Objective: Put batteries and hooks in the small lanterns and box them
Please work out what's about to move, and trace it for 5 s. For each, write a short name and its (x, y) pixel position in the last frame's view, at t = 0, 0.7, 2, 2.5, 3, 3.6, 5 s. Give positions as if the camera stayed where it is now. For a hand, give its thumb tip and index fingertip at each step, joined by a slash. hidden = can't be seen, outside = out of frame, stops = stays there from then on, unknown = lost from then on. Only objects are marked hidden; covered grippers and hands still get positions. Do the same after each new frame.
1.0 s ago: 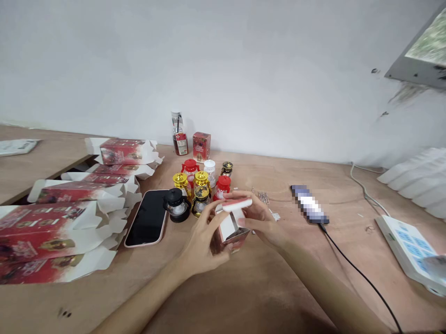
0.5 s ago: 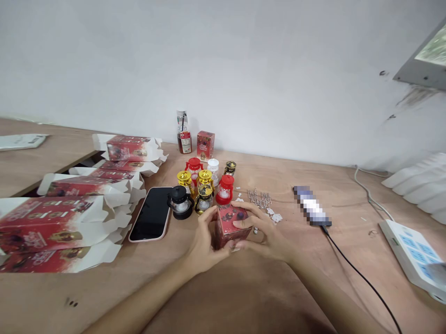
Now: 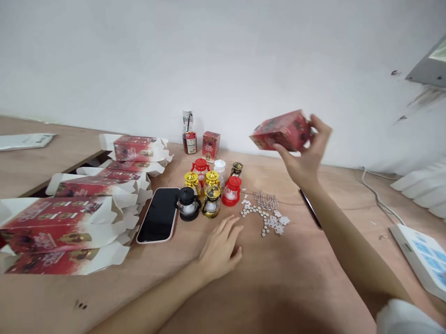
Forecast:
red printed lantern box: (282, 132) (222, 146) (227, 149) stops
bronze mini lantern: (211, 201) (211, 201) (223, 223) (227, 230) (232, 237) (230, 232) (227, 232)
left hand: (238, 248)/(245, 229) (238, 248)/(243, 236) (225, 227)/(232, 207) (219, 233)/(237, 212) (223, 241)/(245, 217) (222, 237)/(237, 222) (220, 236)/(237, 223)
right hand: (273, 149)/(302, 121) (216, 150)/(214, 140) (246, 216)/(244, 216) (245, 218)/(244, 219) (247, 240)/(242, 244) (250, 215)/(248, 213) (245, 216)/(242, 212)

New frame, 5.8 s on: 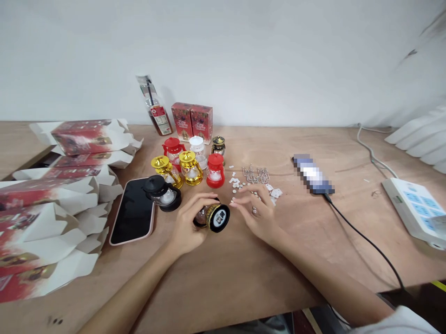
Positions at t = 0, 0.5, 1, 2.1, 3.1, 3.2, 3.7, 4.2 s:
bronze mini lantern: (213, 217) (211, 217) (206, 213) (203, 208) (212, 216) (213, 217) (216, 214) (221, 223)
white battery cover: hidden hidden hidden hidden (227, 212) (226, 215) (229, 207) (231, 222)
silver button battery: (233, 201) (220, 220) (214, 215) hidden hidden hidden hidden hidden
left hand: (206, 223)/(220, 207) (208, 221)/(220, 207) (210, 215)/(214, 203) (209, 215)/(207, 199) (214, 223)/(219, 206) (213, 227)/(221, 205) (217, 224)/(219, 205) (218, 234)/(229, 212)
right hand: (234, 202)/(233, 205) (226, 219)/(218, 222) (223, 225)/(214, 218) (255, 183)/(254, 187) (234, 212)/(231, 212) (234, 213)/(227, 213) (236, 208)/(231, 209) (233, 219)/(233, 219)

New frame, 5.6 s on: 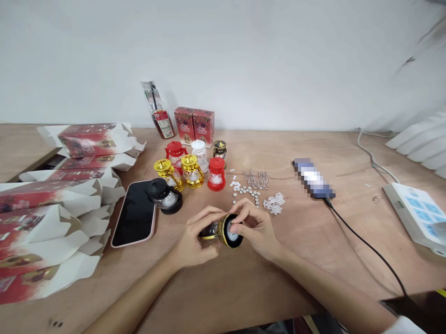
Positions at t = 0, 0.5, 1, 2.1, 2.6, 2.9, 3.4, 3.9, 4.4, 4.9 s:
bronze mini lantern: (222, 230) (223, 237) (220, 229) (210, 212) (211, 215) (210, 214) (209, 215) (210, 216) (211, 216) (213, 223)
white battery cover: (232, 231) (235, 240) (231, 229) (217, 210) (220, 212) (219, 211) (218, 212) (220, 214) (221, 215) (225, 221)
left hand: (218, 239)/(232, 220) (217, 247)/(235, 224) (219, 240)/(231, 221) (208, 223)/(213, 201) (210, 224)/(215, 205) (208, 224)/(215, 204) (207, 225)/(215, 205) (209, 224)/(217, 205) (209, 226)/(218, 205) (213, 228)/(222, 207)
right hand: (229, 229)/(237, 228) (230, 238)/(234, 223) (232, 233)/(232, 215) (236, 184)/(229, 188) (234, 183)/(231, 180) (232, 179)/(234, 181) (228, 213)/(220, 223) (231, 221)/(219, 225) (235, 220)/(224, 224) (227, 223)/(230, 225)

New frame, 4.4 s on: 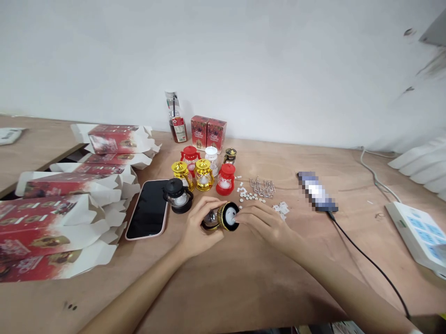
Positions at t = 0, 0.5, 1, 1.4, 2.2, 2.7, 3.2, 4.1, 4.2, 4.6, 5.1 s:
bronze mini lantern: (221, 217) (223, 223) (209, 211) (217, 211) (213, 207) (218, 210) (218, 212) (219, 215) (220, 217) (222, 220) (225, 222)
white battery cover: (231, 216) (234, 223) (208, 204) (207, 200) hidden hidden hidden hidden hidden hidden hidden
thin wire hook: hidden hidden hidden hidden (254, 227) (245, 237) (242, 219) (241, 218) (242, 219) (243, 222) (250, 225)
left hand: (218, 226)/(229, 207) (221, 229)/(232, 209) (217, 217)/(211, 192) (219, 209)/(212, 196) (200, 197)/(205, 202) (202, 200)/(203, 207) unknown
right hand: (245, 221)/(234, 224) (238, 223)/(239, 227) (268, 185)/(265, 188) (265, 188)/(263, 191) (257, 219)/(257, 218) (243, 258)/(234, 229) (239, 229)/(242, 206) (240, 228)/(242, 205) (240, 231)/(241, 206) (239, 236)/(237, 210) (244, 237)/(243, 212)

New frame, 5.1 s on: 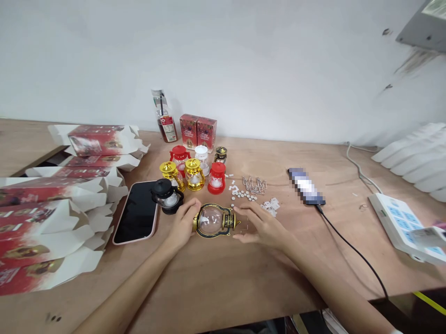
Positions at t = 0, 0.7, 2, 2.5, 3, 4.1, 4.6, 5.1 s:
bronze mini lantern: (215, 221) (232, 213) (242, 219) stops
red printed lantern box: (99, 140) (99, 140) (95, 140) (171, 246) (180, 260) (194, 258) (202, 266) (198, 269)
left hand: (201, 203)/(198, 213) (231, 222)/(226, 211) (130, 134)/(113, 129) (163, 257)/(160, 254) (213, 303)/(221, 321) (217, 269)/(220, 251) (210, 274)/(222, 251) (213, 278)/(229, 262)
right hand: (235, 235)/(233, 210) (249, 230)/(234, 225) (246, 273)/(234, 274) (240, 295)/(222, 239) (240, 262)/(225, 248) (238, 255)/(227, 246) (254, 260)/(235, 254) (224, 279)/(230, 250)

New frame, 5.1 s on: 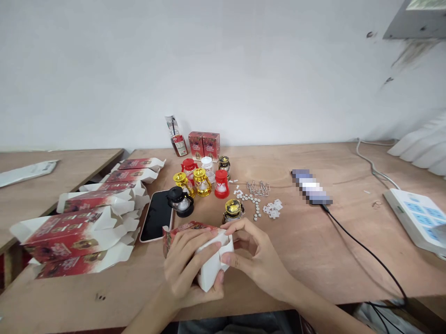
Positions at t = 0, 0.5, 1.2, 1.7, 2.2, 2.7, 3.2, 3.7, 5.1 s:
bronze mini lantern: (233, 212) (233, 212) (233, 215) (230, 192) (218, 197) (217, 205) (217, 201) (220, 198) (228, 211)
red printed lantern box: (202, 252) (200, 254) (204, 215) (211, 215) (218, 216) (220, 217) (219, 214) (221, 214) (227, 215)
left hand: (215, 262)/(225, 245) (193, 299)/(178, 255) (210, 227)/(189, 217) unknown
right hand: (221, 259)/(227, 239) (214, 302)/(213, 271) (232, 227)/(232, 201) (227, 205)/(250, 160) (208, 219)/(214, 180) (214, 216)/(209, 200) (212, 212)/(207, 192) (227, 212)/(211, 196) (230, 201)/(226, 180)

